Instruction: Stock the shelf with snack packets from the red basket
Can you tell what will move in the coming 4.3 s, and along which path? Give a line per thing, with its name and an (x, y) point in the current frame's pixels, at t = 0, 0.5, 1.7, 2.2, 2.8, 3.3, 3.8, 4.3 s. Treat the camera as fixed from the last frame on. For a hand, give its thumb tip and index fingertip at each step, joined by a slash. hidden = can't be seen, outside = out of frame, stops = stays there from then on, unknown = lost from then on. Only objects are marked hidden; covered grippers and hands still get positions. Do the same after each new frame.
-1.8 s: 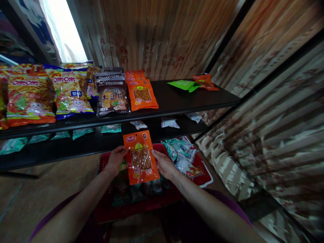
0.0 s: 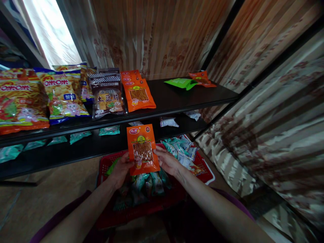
orange snack stick packet: (143, 150) (140, 148) (141, 151) (143, 152) (144, 155) (143, 159) stops
left hand: (138, 164)/(138, 153) (137, 162)/(136, 151) (139, 164)/(137, 154) (140, 165)/(139, 156) (140, 165)/(140, 159) (136, 161)/(137, 162) stops
right hand: (152, 152)/(150, 148) (152, 165)/(148, 153) (152, 155)/(151, 152) (153, 152)/(154, 152) (154, 152)/(153, 152) (153, 155)/(152, 155) stops

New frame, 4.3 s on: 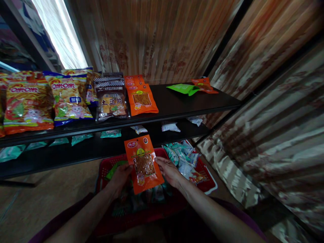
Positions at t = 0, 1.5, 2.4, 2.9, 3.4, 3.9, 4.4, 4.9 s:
orange snack stick packet: (143, 163) (143, 163) (143, 158) (146, 156) (144, 155) (142, 152) (143, 152) (143, 155)
left hand: (138, 166)/(139, 167) (137, 167)/(137, 166) (136, 161)/(137, 159) (142, 170)/(140, 159) (141, 174)/(138, 158) (139, 170)/(137, 156) (141, 170)/(139, 157) (139, 173)/(137, 160)
right hand: (154, 159)/(153, 160) (154, 159)/(153, 159) (154, 160)/(153, 158) (157, 158)/(155, 155) (155, 159)/(154, 156) (154, 164)/(151, 157) (155, 167)/(152, 158) (153, 162)/(151, 158)

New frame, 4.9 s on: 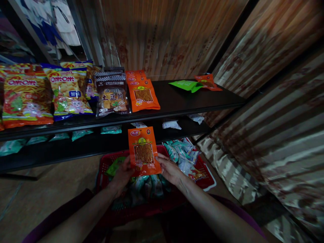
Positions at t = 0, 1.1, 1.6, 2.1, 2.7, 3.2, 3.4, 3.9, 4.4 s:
left hand: (140, 169)/(138, 156) (131, 164)/(133, 156) (133, 160)/(131, 152) (132, 161)/(131, 156) (135, 161)/(134, 160) (137, 159)/(135, 156) (137, 159)/(136, 156) (141, 161)/(140, 156) (140, 157)/(141, 151)
right hand: (154, 158)/(152, 155) (156, 158)/(154, 154) (155, 159)/(152, 156) (153, 160)/(151, 157) (157, 160)/(155, 156) (159, 158)/(156, 154) (160, 157)/(158, 153) (156, 158)/(152, 156) (151, 165)/(143, 160)

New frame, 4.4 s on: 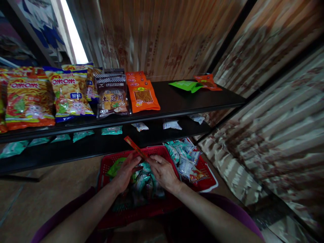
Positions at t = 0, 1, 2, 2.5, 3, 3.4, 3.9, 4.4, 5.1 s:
orange snack stick packet: (139, 151) (134, 158) (169, 124) (143, 84) (142, 94) stops
left hand: (140, 157)/(142, 152) (135, 172)/(137, 166) (160, 140)/(159, 134) (132, 95)/(135, 91) (134, 102)/(137, 100) (136, 101)/(138, 103) (142, 104)/(141, 102) (152, 105)/(144, 97) (151, 106)/(146, 98)
right hand: (152, 165)/(143, 160) (143, 187)/(134, 179) (187, 125)/(181, 124) (155, 88)/(152, 87) (154, 96)/(153, 95) (155, 98)/(154, 97) (155, 97)/(156, 92) (153, 95)/(153, 90) (152, 97)/(151, 92)

